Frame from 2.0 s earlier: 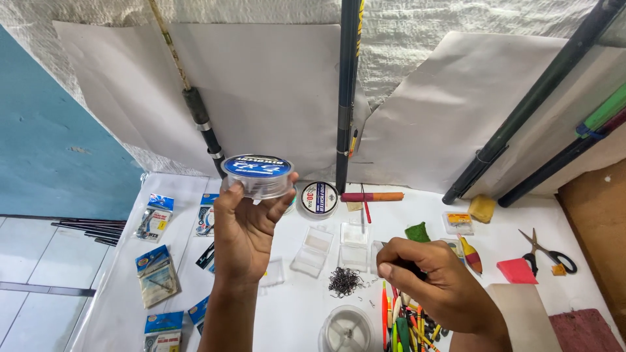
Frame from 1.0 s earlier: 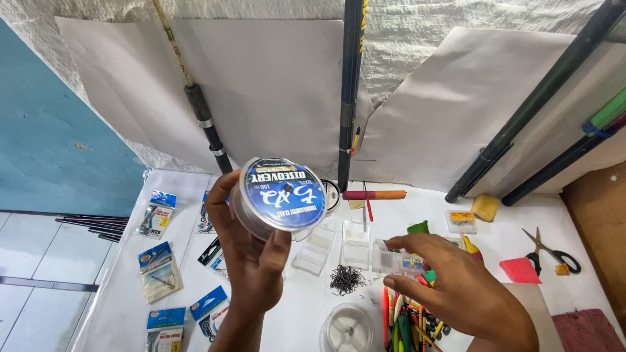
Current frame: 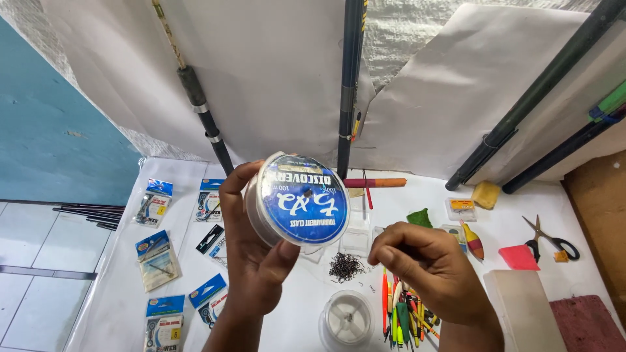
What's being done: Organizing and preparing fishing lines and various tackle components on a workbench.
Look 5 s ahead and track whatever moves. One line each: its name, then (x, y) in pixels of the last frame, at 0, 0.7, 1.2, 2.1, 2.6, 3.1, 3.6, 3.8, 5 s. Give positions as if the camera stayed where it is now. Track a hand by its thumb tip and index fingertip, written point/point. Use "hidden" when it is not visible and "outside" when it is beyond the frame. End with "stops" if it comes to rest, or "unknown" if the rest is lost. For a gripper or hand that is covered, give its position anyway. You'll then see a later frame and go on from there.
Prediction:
clear fishing line spool with blue Discovery label: (298, 200) (359, 238) (338, 190) (370, 262) (349, 204) (295, 163) (268, 156) (261, 156) (370, 305)
left hand: (302, 243)/(258, 166) (354, 278)/(375, 207) (359, 234)/(313, 162) (361, 307)/(386, 239) (355, 248)/(355, 182) (321, 198)/(263, 148) (302, 193)/(228, 146) (295, 193)/(220, 146) (347, 339)/(390, 264)
right hand: (382, 252)/(372, 261) (403, 247)/(396, 255) (403, 286)/(399, 289) (402, 228)/(398, 234) (392, 245)/(387, 252) (412, 244)/(406, 250) (415, 256)/(414, 264) (414, 256)/(415, 265) (425, 216)/(421, 222)

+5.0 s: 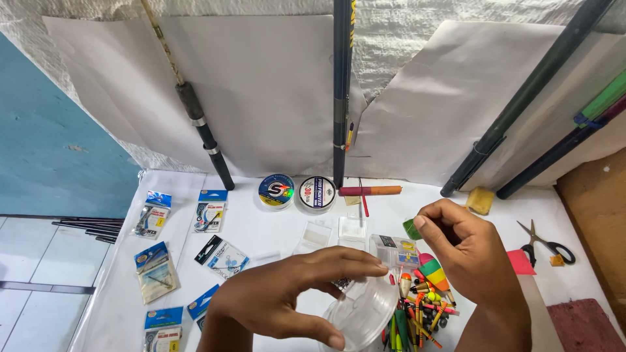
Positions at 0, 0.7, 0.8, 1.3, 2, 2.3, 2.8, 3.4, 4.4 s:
clear fishing line spool with blue Discovery label: (362, 311) (342, 207) (339, 221) (356, 283) (269, 181) (209, 168) (200, 171) (331, 271) (307, 186)
left hand: (340, 345)/(382, 270) (339, 239)/(320, 174) (307, 237)/(342, 226) (347, 330)/(375, 259) (242, 210)/(244, 164) (166, 196)/(203, 148) (166, 191)/(219, 148) (309, 281)/(349, 247) (284, 198)/(290, 159)
right hand: (417, 224)/(414, 230) (368, 279)/(368, 286) (377, 274)/(376, 283) (400, 253)/(397, 261) (416, 283)/(406, 292) (479, 297)/(472, 300) (571, 241)/(557, 252) (567, 193)/(554, 183) (390, 312)/(384, 316)

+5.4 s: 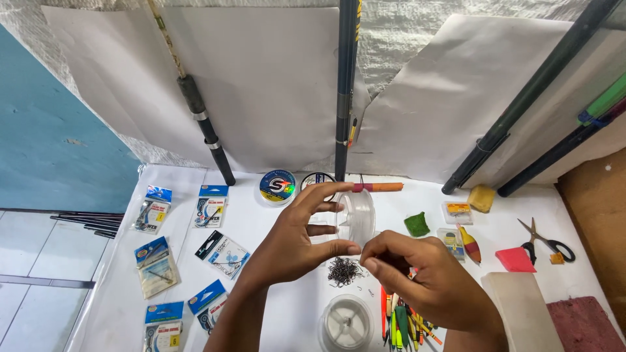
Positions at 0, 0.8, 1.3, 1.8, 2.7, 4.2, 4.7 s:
clear fishing line spool with blue Discovery label: (356, 220) (349, 243) (349, 235) (305, 180) (242, 170) (214, 174) (241, 180)
left hand: (361, 256)/(354, 188) (323, 277)/(345, 198) (346, 276)/(366, 215) (305, 204)/(275, 160) (235, 192)/(207, 159) (206, 197)/(178, 158) (236, 210)/(203, 162)
right hand: (369, 267)/(364, 271) (385, 237)/(377, 242) (391, 234)/(386, 240) (374, 263)/(374, 271) (403, 249)/(393, 255) (419, 247)/(418, 247) (398, 241)/(400, 225)

